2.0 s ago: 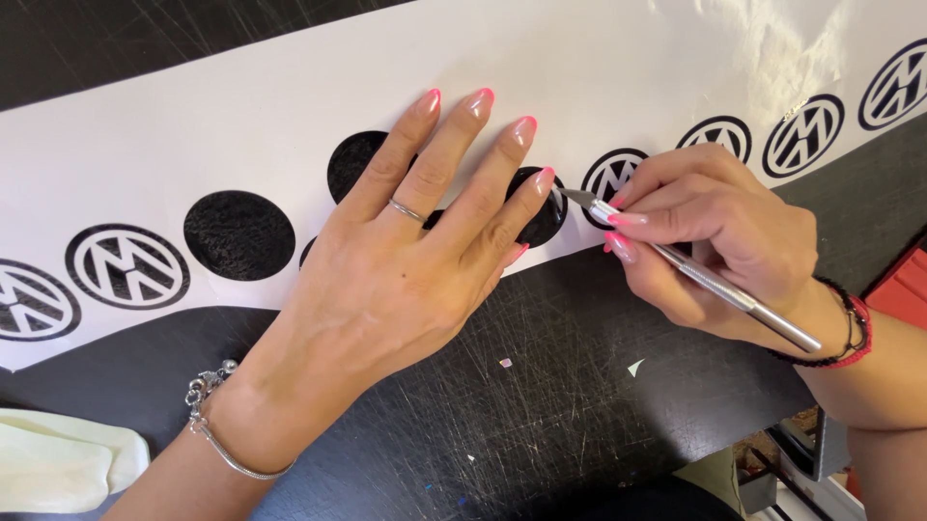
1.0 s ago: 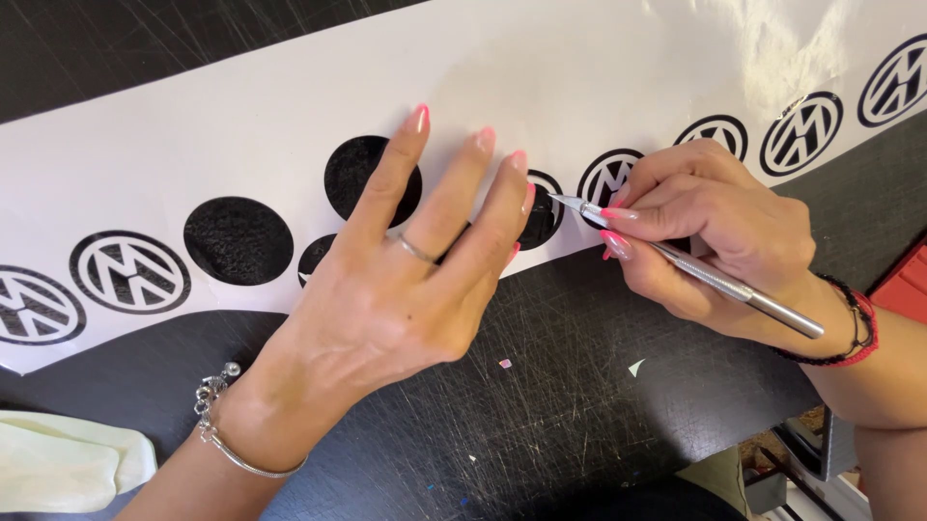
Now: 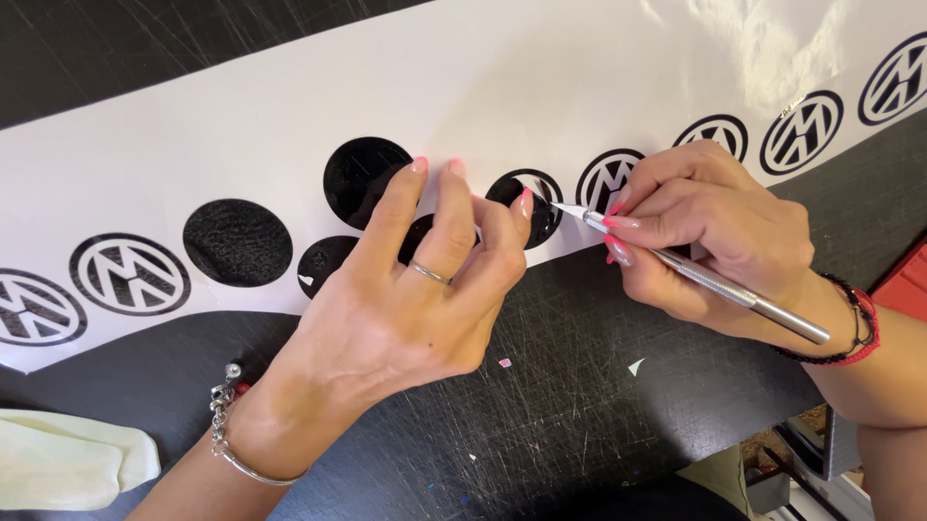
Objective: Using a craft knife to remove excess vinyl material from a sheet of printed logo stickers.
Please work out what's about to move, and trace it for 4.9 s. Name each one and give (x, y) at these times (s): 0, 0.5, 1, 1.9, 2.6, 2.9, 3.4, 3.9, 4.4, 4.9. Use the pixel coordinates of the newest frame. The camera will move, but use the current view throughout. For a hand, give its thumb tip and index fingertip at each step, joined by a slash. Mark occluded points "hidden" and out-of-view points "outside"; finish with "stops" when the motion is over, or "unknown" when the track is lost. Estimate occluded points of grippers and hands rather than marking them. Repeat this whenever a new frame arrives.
silver craft knife: (690, 271) (701, 258) (712, 254) (730, 212) (716, 266) (699, 272) (697, 265) (703, 255) (698, 248) (709, 256)
black excess vinyl piece: (524, 211) (525, 211) (528, 212) (530, 223) (531, 227) (534, 228) (534, 226) (533, 228) (519, 212) (518, 215)
left hand: (516, 214)/(519, 192) (519, 220)/(520, 205) (520, 221)/(522, 209) (507, 218)/(512, 207) (518, 247)/(513, 217) (514, 250)/(522, 207) (514, 245)/(517, 210) (513, 241)/(514, 208) (522, 238)/(504, 228) (515, 224)/(500, 227)
right hand: (610, 233)/(625, 240) (608, 229)/(621, 237) (609, 239)/(619, 230) (636, 228)/(618, 220) (622, 243)/(633, 252) (610, 233)/(627, 247) (608, 239)/(635, 236) (611, 234)/(628, 236) (610, 227)/(625, 226) (624, 230)/(642, 232)

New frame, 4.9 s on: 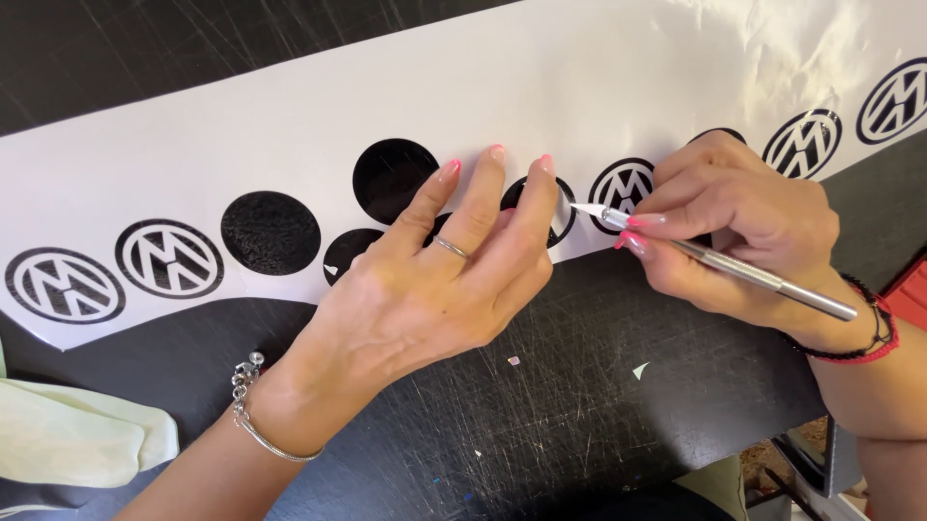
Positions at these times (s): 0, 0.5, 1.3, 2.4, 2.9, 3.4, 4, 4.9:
silver craft knife: (713, 259) (707, 257) (715, 236) (657, 245) (723, 250) (783, 254) (714, 260) (677, 259)
left hand: (531, 221)/(516, 224) (532, 238)/(523, 216) (538, 241)/(519, 230) (518, 220)/(519, 212) (516, 218)/(508, 226) (497, 211)/(497, 232) (503, 221)/(501, 229) (524, 203)/(522, 200)
right hand: (632, 234)/(649, 235) (632, 231)/(636, 231) (627, 225)/(629, 222) (614, 249)/(593, 203) outside (668, 232)/(662, 255) (611, 212)/(633, 226) (614, 239)/(635, 233)

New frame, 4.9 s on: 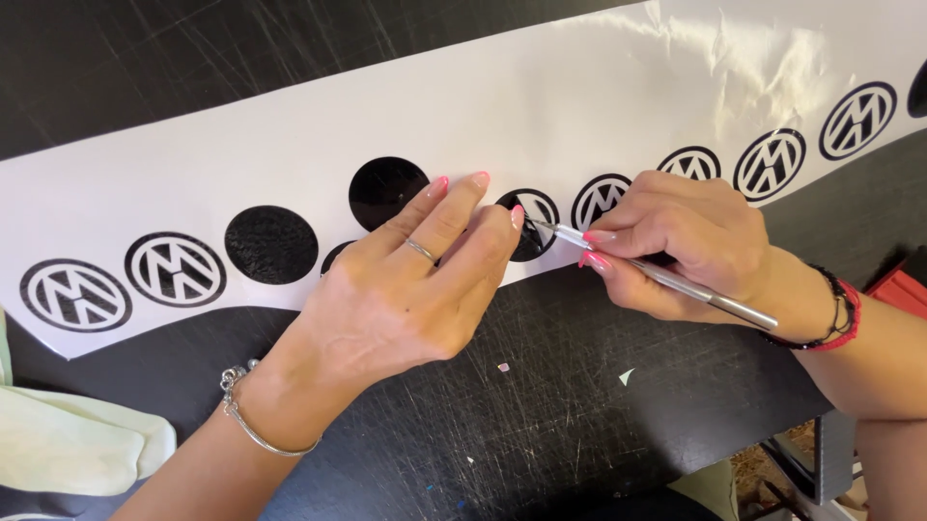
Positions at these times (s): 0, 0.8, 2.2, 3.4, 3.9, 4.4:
silver craft knife: (652, 272) (660, 271) (676, 273) (696, 279) (673, 269) (676, 270)
left hand: (507, 221)/(505, 218) (530, 245)/(552, 219) (516, 239)/(513, 237) (507, 234)/(518, 239) (514, 235)/(519, 241) (516, 251)/(516, 250)
right hand: (594, 253)/(613, 248) (600, 256)/(612, 246) (614, 246)/(632, 251) (624, 250)/(640, 257) (608, 248)/(626, 246) (610, 244)/(629, 247)

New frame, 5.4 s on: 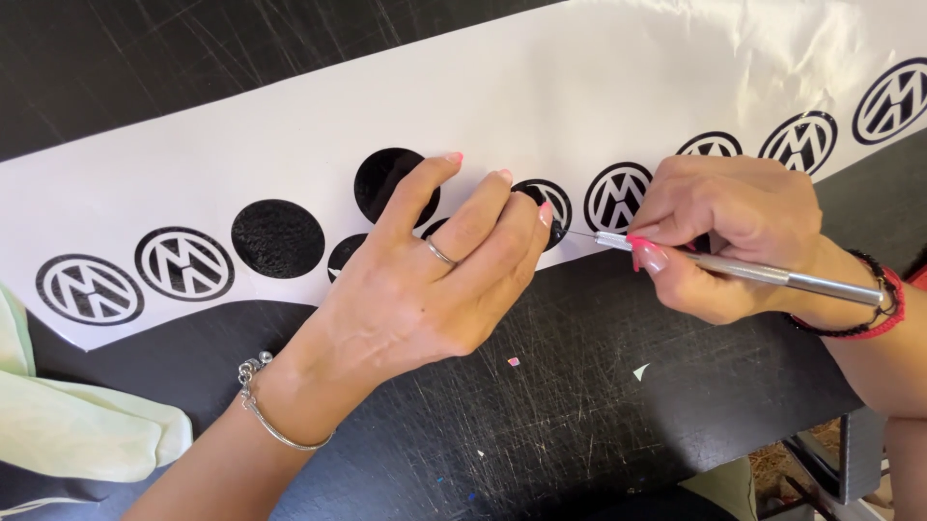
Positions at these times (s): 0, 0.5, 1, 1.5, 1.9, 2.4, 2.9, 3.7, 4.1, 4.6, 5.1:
silver craft knife: (724, 265) (717, 268) (711, 267) (716, 263) (693, 263) (670, 269) (676, 266) (671, 267) stops
black excess vinyl piece: (545, 219) (540, 222) (536, 220) (526, 221) (526, 221) (532, 220) (539, 218) (540, 219) (544, 219) (537, 214) (525, 207)
left hand: (539, 221)/(536, 221) (532, 219)/(519, 233) (519, 211)/(512, 231) (498, 191)/(500, 228) (501, 197)/(500, 226) (507, 202)/(502, 233) (518, 206)/(514, 232) (521, 209)/(518, 232) (522, 211)/(521, 232) (519, 212)/(517, 242) (536, 237)/(538, 250)
right hand: (637, 241)/(656, 252) (633, 240)/(652, 249) (630, 237)/(654, 250) (629, 241)/(643, 250) (616, 247)/(633, 241) (600, 255)/(608, 239) (605, 246)/(619, 233) stops

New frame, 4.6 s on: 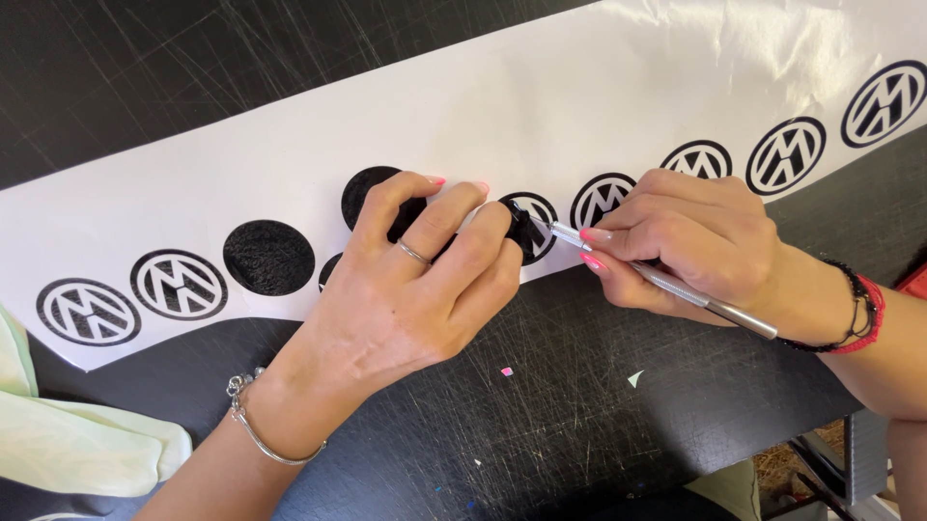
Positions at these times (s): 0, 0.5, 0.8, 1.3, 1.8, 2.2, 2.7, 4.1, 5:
silver craft knife: (652, 274) (651, 278) (650, 275) (672, 287) (669, 286) (653, 277) (648, 274) (644, 271) (635, 277)
left hand: (500, 226)/(500, 256) (519, 251)/(522, 263) (502, 261)/(485, 288) (489, 247)/(475, 278) (498, 257)/(468, 293) (498, 257)/(476, 279) (486, 263)/(467, 290) (524, 283)/(502, 295) (522, 271)/(496, 277)
right hand: (589, 251)/(609, 247) (586, 257)/(604, 247) (586, 257)/(604, 247) (605, 252)/(632, 264) (601, 265)/(613, 254) (587, 262)/(592, 245) (586, 252)/(600, 244) (581, 244)/(597, 245) (578, 244)/(590, 247)

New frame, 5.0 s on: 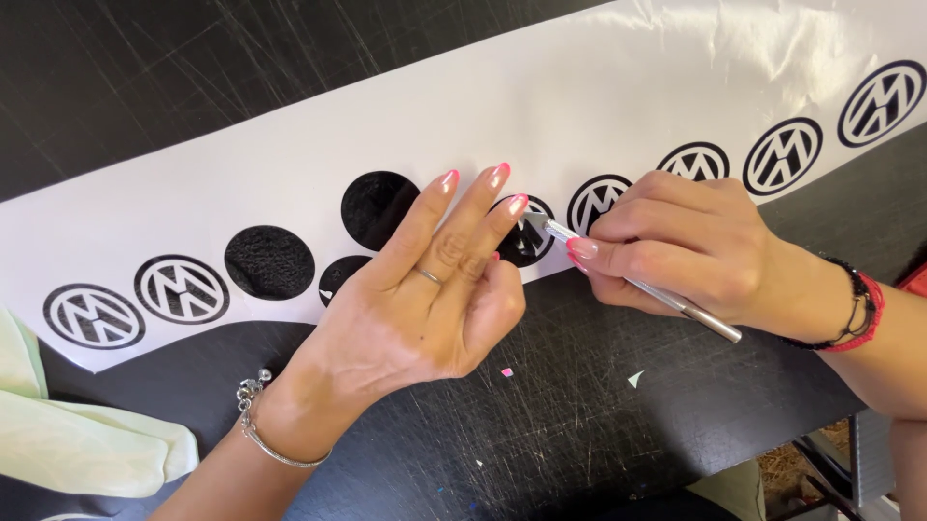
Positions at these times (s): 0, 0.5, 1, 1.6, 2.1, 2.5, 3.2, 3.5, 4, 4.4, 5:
silver craft knife: (632, 276) (628, 275) (627, 276) (648, 275) (654, 292) (653, 290) (666, 291) (667, 292) (670, 292) (656, 280) (639, 279)
black excess vinyl piece: (517, 243) (522, 242) (515, 235) (509, 242) (509, 239) (495, 231) (504, 233) (499, 236) (495, 236) (494, 234) (490, 240)
left hand: (518, 271)/(493, 277) (525, 243)/(509, 280) (515, 246)/(504, 265) (490, 245)/(476, 270) (490, 239)/(478, 258) (478, 260)/(509, 317) (505, 305)/(499, 324) (479, 270)/(474, 304) (463, 254)/(470, 284) (464, 256)/(469, 280) (440, 242)/(448, 280)
right hand: (575, 245)/(587, 247) (573, 241)/(593, 249) (579, 241)/(584, 245) (582, 253)/(597, 251) (589, 273)/(608, 273) (583, 275)/(600, 273) (597, 267)/(619, 275) (598, 266)/(622, 277) (597, 268)/(619, 274) (584, 274)/(593, 259) (593, 265)/(598, 261)

